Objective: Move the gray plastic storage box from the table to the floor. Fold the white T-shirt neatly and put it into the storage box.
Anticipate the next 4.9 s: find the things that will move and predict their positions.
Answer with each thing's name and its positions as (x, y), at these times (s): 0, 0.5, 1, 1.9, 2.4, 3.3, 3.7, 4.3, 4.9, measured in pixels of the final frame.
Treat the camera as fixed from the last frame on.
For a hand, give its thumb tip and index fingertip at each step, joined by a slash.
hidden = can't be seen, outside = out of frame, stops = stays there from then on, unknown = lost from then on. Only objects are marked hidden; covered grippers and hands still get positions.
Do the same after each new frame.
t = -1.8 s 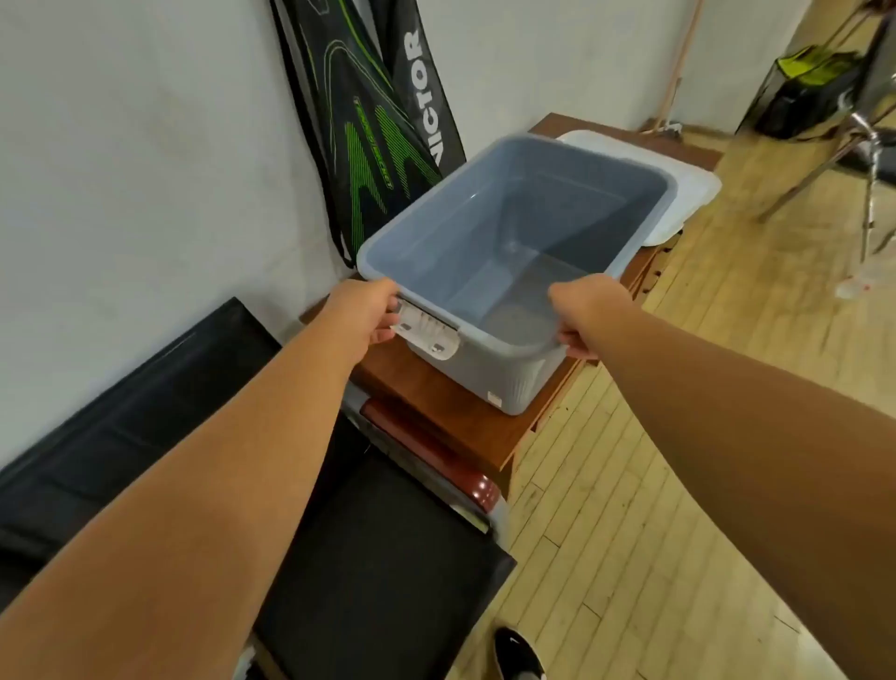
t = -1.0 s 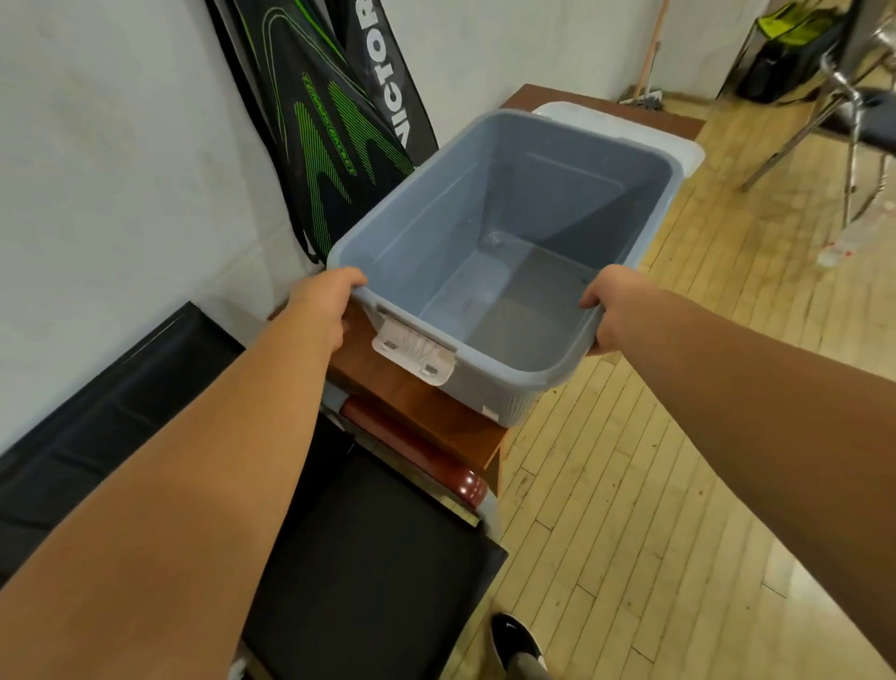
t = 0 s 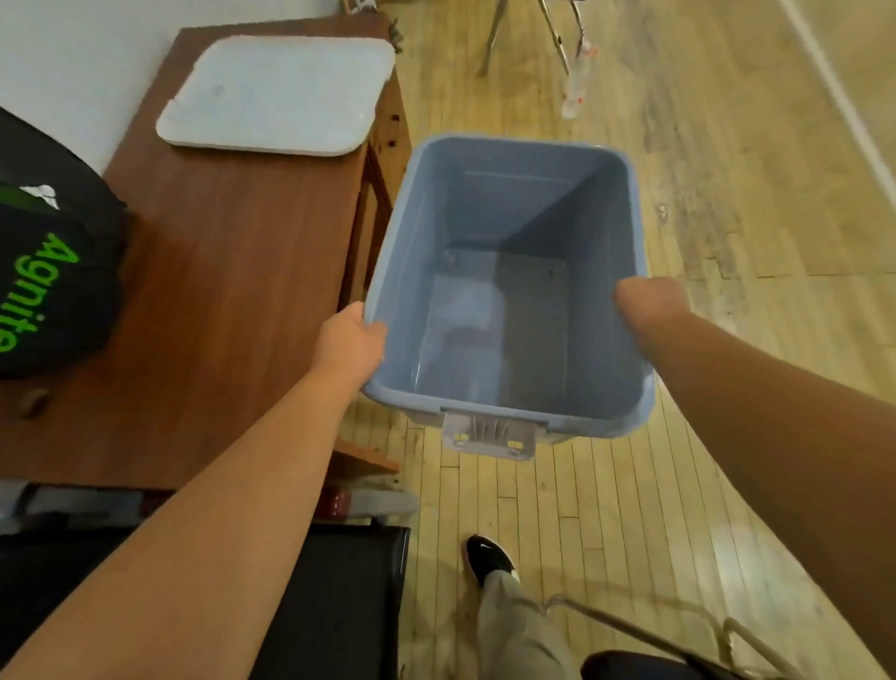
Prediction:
gray plastic storage box: (510, 287) (524, 346) (529, 374) (536, 402) (539, 424) (539, 436) (539, 436) (539, 436) hidden
left hand: (379, 323)/(383, 320) (444, 372)/(446, 372) (462, 401)/(462, 400) (470, 451)/(472, 454) (470, 483)/(473, 488) (390, 458)/(398, 473) (137, 543)/(161, 534) outside outside
right hand: (625, 309)/(622, 305) (609, 365)/(604, 358) (596, 400)/(585, 388) (597, 432)/(593, 434) (591, 455)/(594, 458) (393, 384)/(397, 389) (151, 469)/(169, 479) outside outside

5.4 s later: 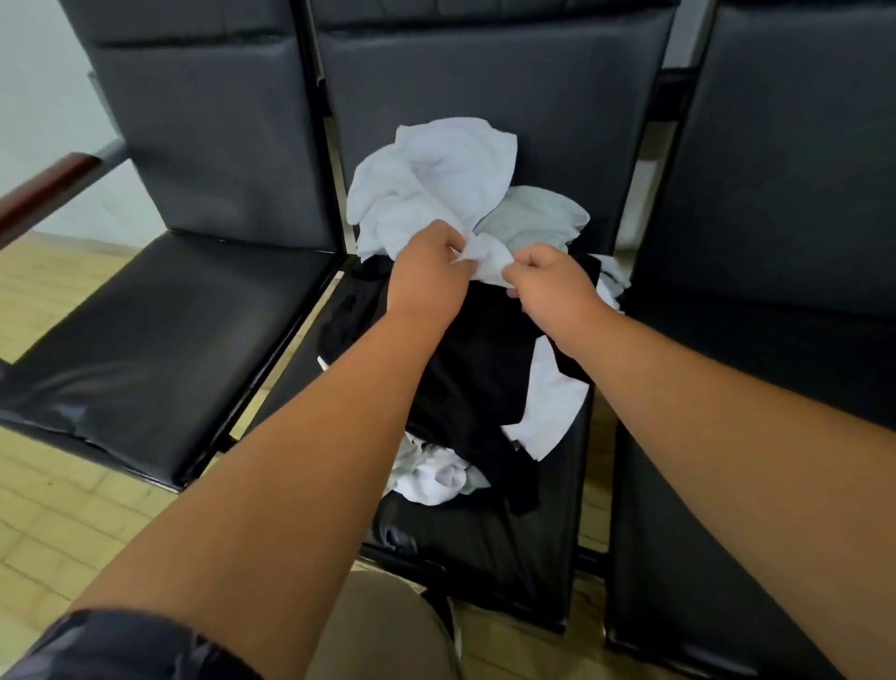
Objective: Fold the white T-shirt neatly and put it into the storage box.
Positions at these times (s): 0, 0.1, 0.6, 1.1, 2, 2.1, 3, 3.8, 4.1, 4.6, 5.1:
white sleeveless T-shirt: (434, 189) (430, 194) (535, 156) (739, 236) outside outside (801, 499) (782, 541) (772, 537) (766, 531) (759, 528)
left hand: (470, 258)/(462, 245) (477, 263)/(477, 230) outside/(460, 110) unknown
right hand: (507, 269)/(505, 276) (528, 268)/(523, 278) unknown

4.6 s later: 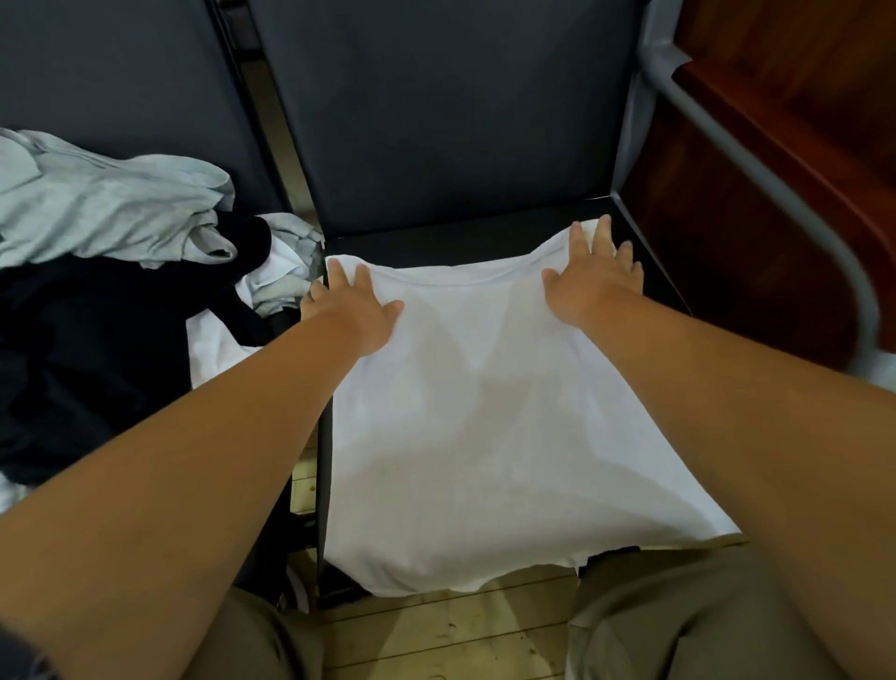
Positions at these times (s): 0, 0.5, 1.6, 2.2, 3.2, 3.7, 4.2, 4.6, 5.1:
white sleeveless T-shirt: (504, 418) (494, 418) (505, 397) (504, 386) (519, 407) (518, 407) (518, 407) (519, 409) (545, 480)
left hand: (396, 302)/(354, 267) (442, 301)/(431, 275) (448, 293)/(417, 253) (435, 276)/(394, 234) (390, 497)/(355, 496) (439, 565)/(409, 617) (491, 602)/(451, 604) (523, 618)/(497, 599) outside/(547, 657)
right hand: (551, 274)/(576, 225) (520, 284)/(521, 258) (537, 275)/(578, 241) (553, 258)/(598, 235) (743, 453)/(755, 429) (729, 527)/(725, 533) (635, 580)/(639, 536) (631, 603)/(636, 559) (685, 624)/(688, 620)

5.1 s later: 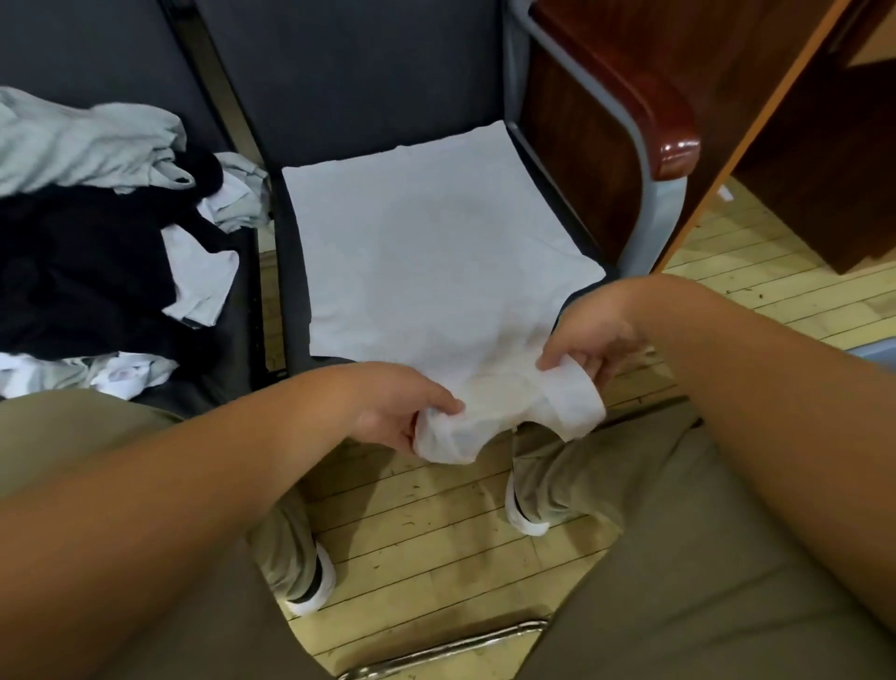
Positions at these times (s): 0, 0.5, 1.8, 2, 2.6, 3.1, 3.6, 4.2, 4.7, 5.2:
white sleeveless T-shirt: (437, 280) (436, 235) (403, 181) (403, 181) (403, 181) (403, 181) (403, 181) (403, 181) (403, 181) (344, 196)
left hand: (463, 412)/(457, 411) (386, 208)/(394, 214) (408, 225)/(420, 219) (429, 247)/(442, 237) (409, 235)/(403, 230) (334, 283)/(320, 274) (321, 284)/(305, 277) (324, 277)/(315, 274) (308, 300)/(302, 299) (295, 306)/(297, 304)
right hand: (540, 367)/(548, 375) (517, 189)/(520, 188) (483, 164)/(483, 166) (527, 187)/(536, 189) (536, 183)/(549, 163) (419, 210)/(427, 213) (379, 218)/(387, 220) (362, 210)/(368, 221) (278, 194)/(296, 186) (279, 176)/(290, 183)

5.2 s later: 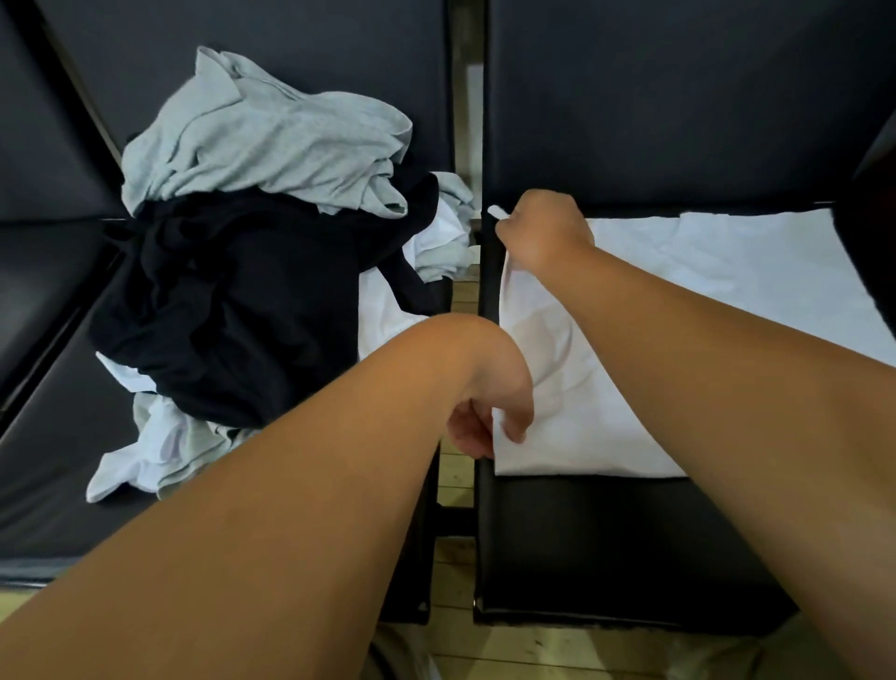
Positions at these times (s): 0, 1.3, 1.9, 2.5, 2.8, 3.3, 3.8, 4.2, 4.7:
white sleeveless T-shirt: (672, 329) (727, 357) (686, 339) (689, 319) (656, 341) (617, 343) (610, 345) (670, 394) (754, 447)
left hand: (506, 436)/(500, 422) (637, 436)/(621, 345) (766, 511)/(777, 450) (760, 441)/(769, 456) (660, 401)/(627, 415) (525, 423)/(512, 432) (533, 401)/(500, 385) (588, 439)/(577, 425) (638, 287)/(631, 318)
right hand: (508, 222)/(522, 236) (724, 235)/(702, 237) (783, 274)/(798, 268) (770, 221)/(768, 216) (706, 198)/(730, 143) (604, 208)/(587, 190) (642, 310)/(653, 324) (672, 445)/(659, 421) (778, 346)/(728, 343)

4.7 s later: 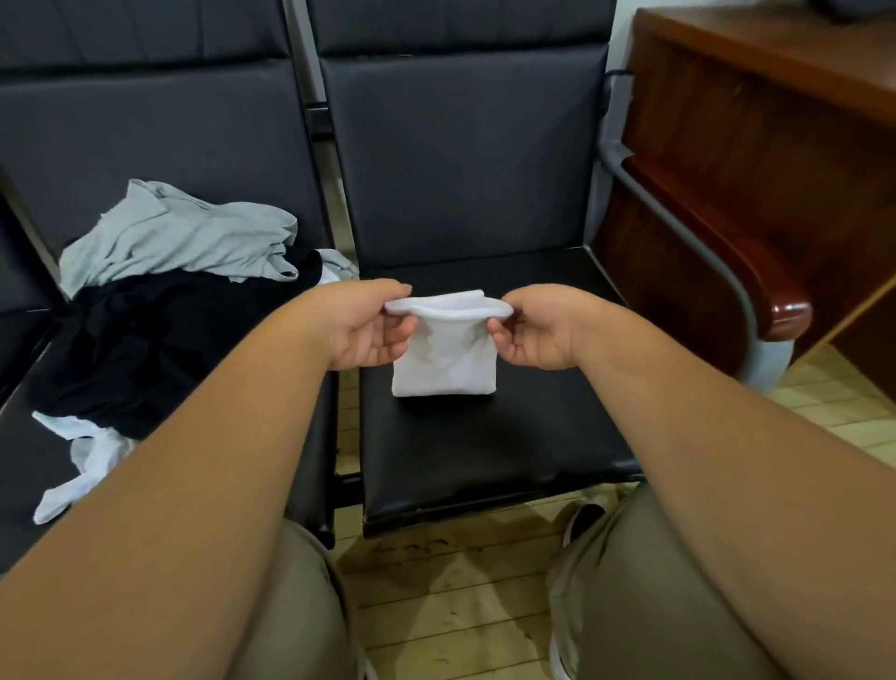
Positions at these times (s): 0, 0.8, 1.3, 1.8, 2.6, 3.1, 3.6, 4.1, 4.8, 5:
white sleeveless T-shirt: (445, 344) (445, 347) (439, 350) (447, 336) (494, 335) (723, 331) outside outside outside outside
left hand: (416, 292)/(420, 310) (409, 317)/(400, 329) (423, 337)/(415, 330) (431, 302)/(430, 310) (465, 292)/(465, 293) (704, 284)/(696, 276) outside outside outside outside
right hand: (496, 315)/(478, 320) (486, 325)/(489, 331) (461, 332)/(464, 338) (462, 296)/(466, 310) (542, 297)/(544, 308) (849, 291)/(820, 300) outside outside outside outside

